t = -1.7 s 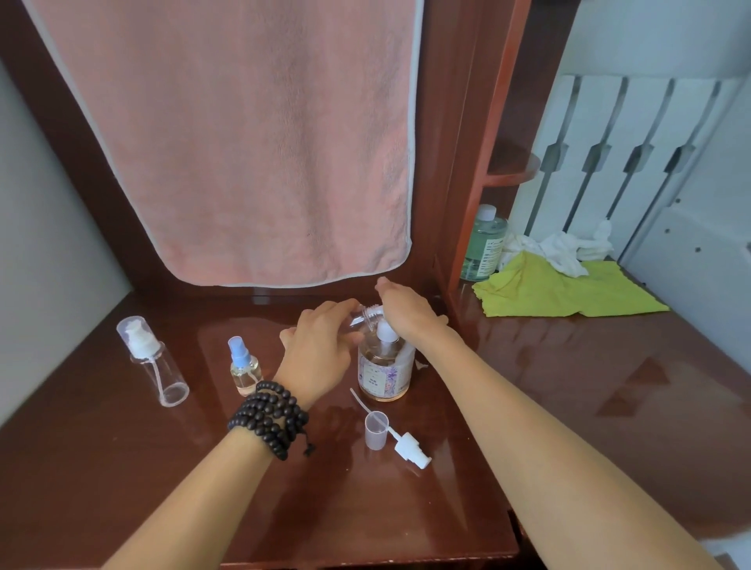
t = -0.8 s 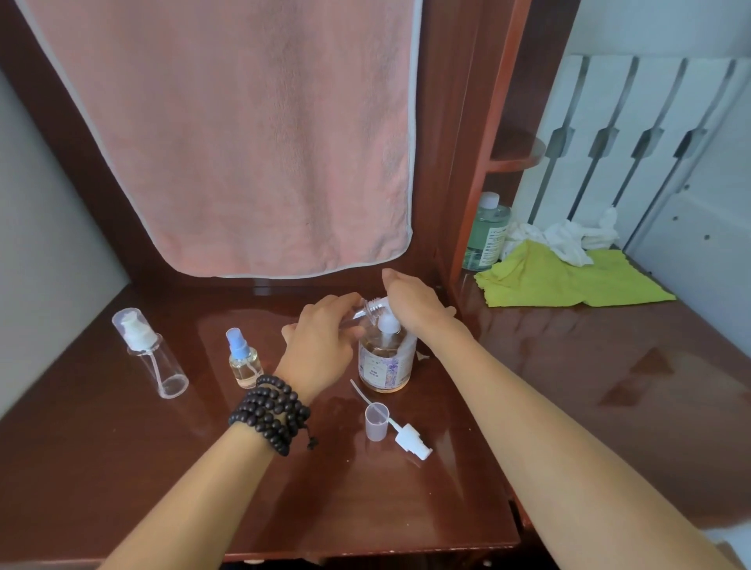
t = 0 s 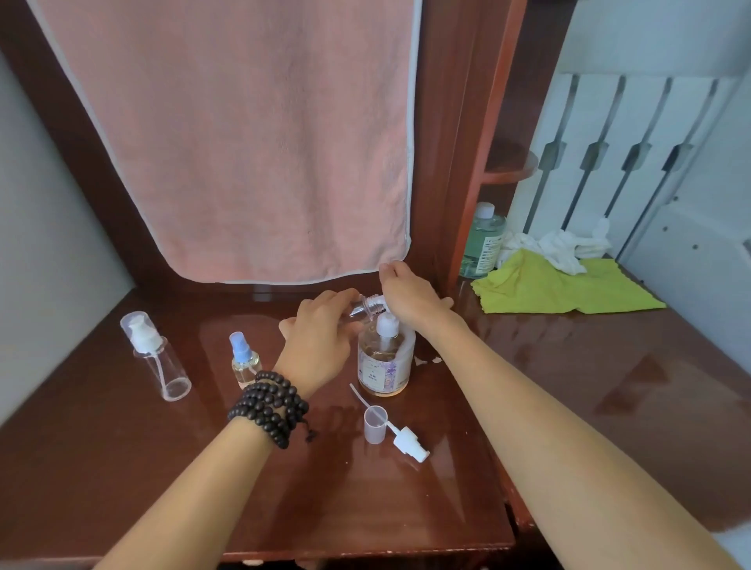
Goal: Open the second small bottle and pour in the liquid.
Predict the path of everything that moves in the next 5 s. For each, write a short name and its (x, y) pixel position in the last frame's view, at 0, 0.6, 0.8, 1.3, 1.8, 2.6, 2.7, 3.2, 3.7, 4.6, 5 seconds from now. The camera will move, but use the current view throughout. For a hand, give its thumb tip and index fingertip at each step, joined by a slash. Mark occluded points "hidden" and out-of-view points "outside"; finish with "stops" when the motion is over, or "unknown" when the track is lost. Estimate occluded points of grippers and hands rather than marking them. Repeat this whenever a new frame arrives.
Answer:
right hand: (393, 267)/(387, 271) (390, 264)/(387, 268) (396, 282)/(382, 289) (395, 279)/(382, 288) (392, 274)/(385, 278) (389, 267)/(394, 268) (388, 262)/(398, 265) (390, 263)/(389, 274) (389, 264)/(388, 278) (391, 278)/(390, 289) (392, 268)/(388, 282)

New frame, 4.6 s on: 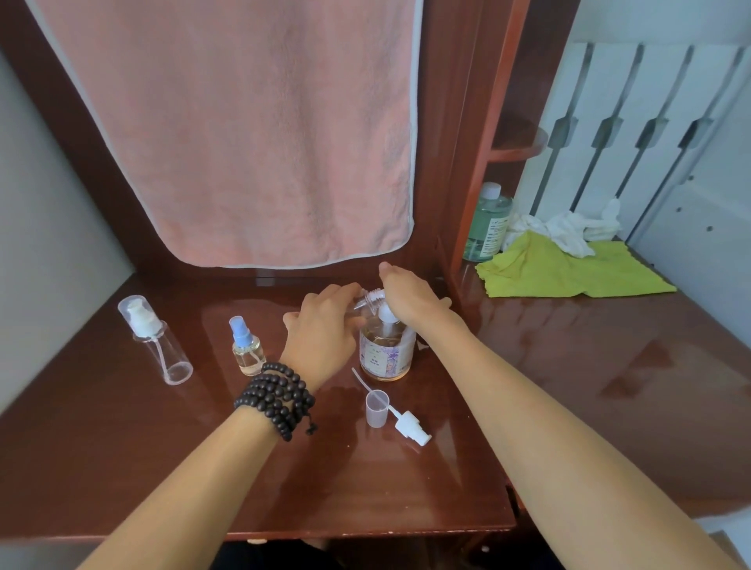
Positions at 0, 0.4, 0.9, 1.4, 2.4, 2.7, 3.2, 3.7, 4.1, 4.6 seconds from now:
right hand: (393, 261)/(392, 273) (394, 251)/(390, 266) (394, 245)/(391, 260) (392, 246)/(391, 261) (392, 243)/(392, 258) (398, 261)/(400, 280) (401, 263)/(399, 277) (396, 254)/(393, 269) (393, 241)/(392, 259) (395, 245)/(393, 258)

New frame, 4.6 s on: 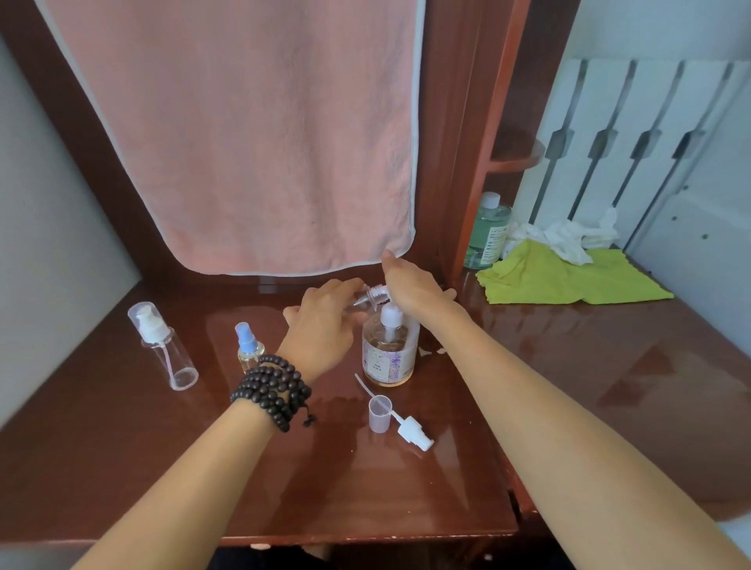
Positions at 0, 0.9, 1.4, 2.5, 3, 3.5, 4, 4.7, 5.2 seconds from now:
right hand: (397, 253)/(395, 265) (398, 265)/(395, 279) (398, 267)/(394, 281) (396, 271)/(391, 281) (398, 266)/(397, 281) (395, 266)/(393, 284) (396, 259)/(389, 277) (392, 265)/(387, 288) (394, 270)/(387, 291)

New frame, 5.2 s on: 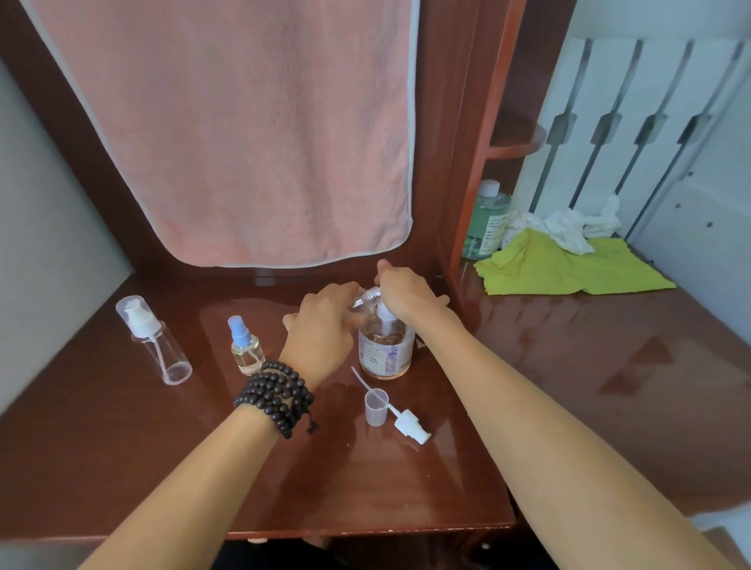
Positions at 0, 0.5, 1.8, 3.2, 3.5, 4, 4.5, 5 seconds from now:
left hand: (354, 310)/(359, 287) (353, 306)/(360, 282) (354, 300)/(360, 273) (354, 310)/(358, 280) (356, 302)/(357, 271) stops
right hand: (391, 261)/(384, 282) (393, 258)/(384, 277) (385, 241)/(382, 265) (392, 262)/(389, 275) (387, 246)/(387, 262) (389, 245)/(387, 268) (388, 241)/(385, 266) (385, 239)/(384, 266)

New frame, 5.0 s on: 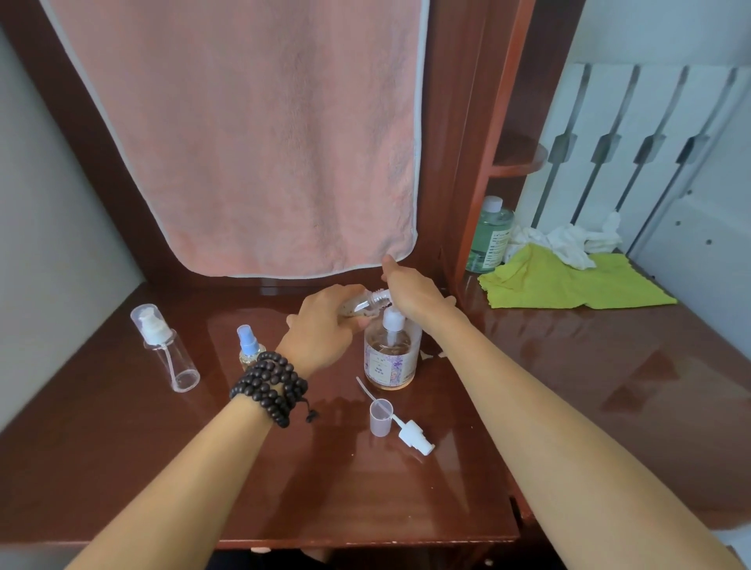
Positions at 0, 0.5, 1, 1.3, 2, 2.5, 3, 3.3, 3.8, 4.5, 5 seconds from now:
small clear plastic bottle: (354, 307) (355, 307) (355, 311) (357, 314) (356, 317) (357, 310) (357, 308) (351, 313) (342, 335) (328, 378) (326, 377)
small white pump head with tube: (412, 434) (412, 434) (412, 434) (412, 434) (412, 434) (412, 434) (412, 434) (412, 434) (412, 434) (416, 431) (455, 350)
left hand: (366, 312)/(362, 282) (366, 316)/(369, 296) (364, 321)/(369, 299) (366, 324)/(371, 300) (365, 330)/(371, 311) (365, 324)/(373, 310) (368, 322)/(372, 303) (359, 323)/(360, 306) (356, 328)/(346, 303) (346, 372)/(330, 345) (347, 371)/(329, 348)
right hand: (390, 253)/(389, 278) (389, 255)/(388, 280) (390, 260)/(387, 287) (391, 268)/(388, 294) (395, 270)/(402, 292) (397, 268)/(405, 287) (397, 260)/(399, 281) (402, 255)/(397, 273) (412, 277)/(398, 271) (411, 439)/(418, 421) (455, 365)/(448, 341)

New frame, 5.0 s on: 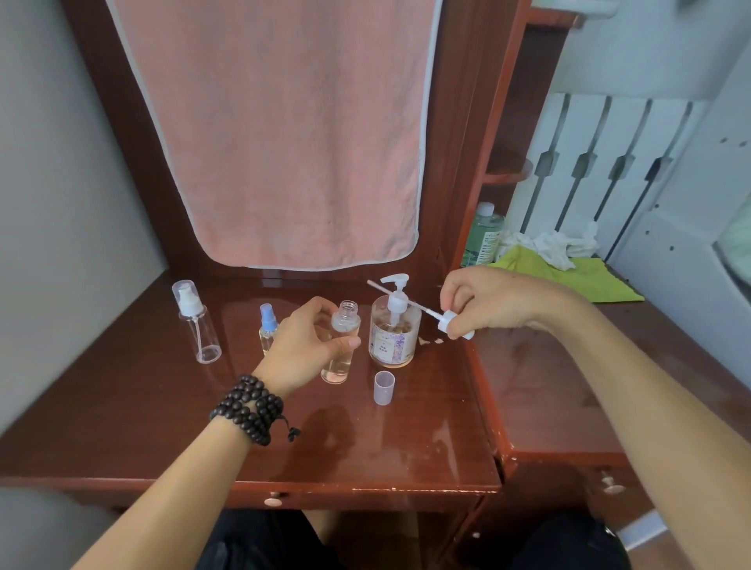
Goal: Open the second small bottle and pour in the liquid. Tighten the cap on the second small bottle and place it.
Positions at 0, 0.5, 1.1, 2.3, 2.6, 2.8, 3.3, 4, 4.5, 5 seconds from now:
small clear plastic bottle: (340, 343) (347, 347) (359, 345) (357, 345) (355, 345) (357, 341) (355, 332) (347, 334) (327, 354) (345, 353)
small white pump head with tube: (451, 323) (445, 315) (389, 307) (384, 314) (382, 315) (384, 321) (383, 319) (380, 329) (337, 314) (360, 314)
translucent plastic cap: (384, 388) (384, 388) (384, 388) (384, 388) (384, 388) (384, 388) (384, 388) (384, 388) (383, 392) (391, 276)
left hand: (359, 339)/(344, 320) (364, 351)/(352, 326) (387, 347)/(376, 319) (387, 353)/(374, 326) (385, 353)/(373, 328) (387, 351)/(378, 323) (385, 348)/(374, 323) (375, 350)/(360, 332) (344, 348)/(336, 322) (363, 349)/(358, 324)
right hand: (450, 334)/(444, 314) (443, 322)/(434, 317) (391, 320)/(377, 305) (367, 323)/(380, 318) (372, 328)/(380, 313) (366, 312)/(395, 324) (378, 314)/(387, 319) (375, 322)/(388, 329) (394, 401)/(368, 389) (388, 274)/(381, 262)

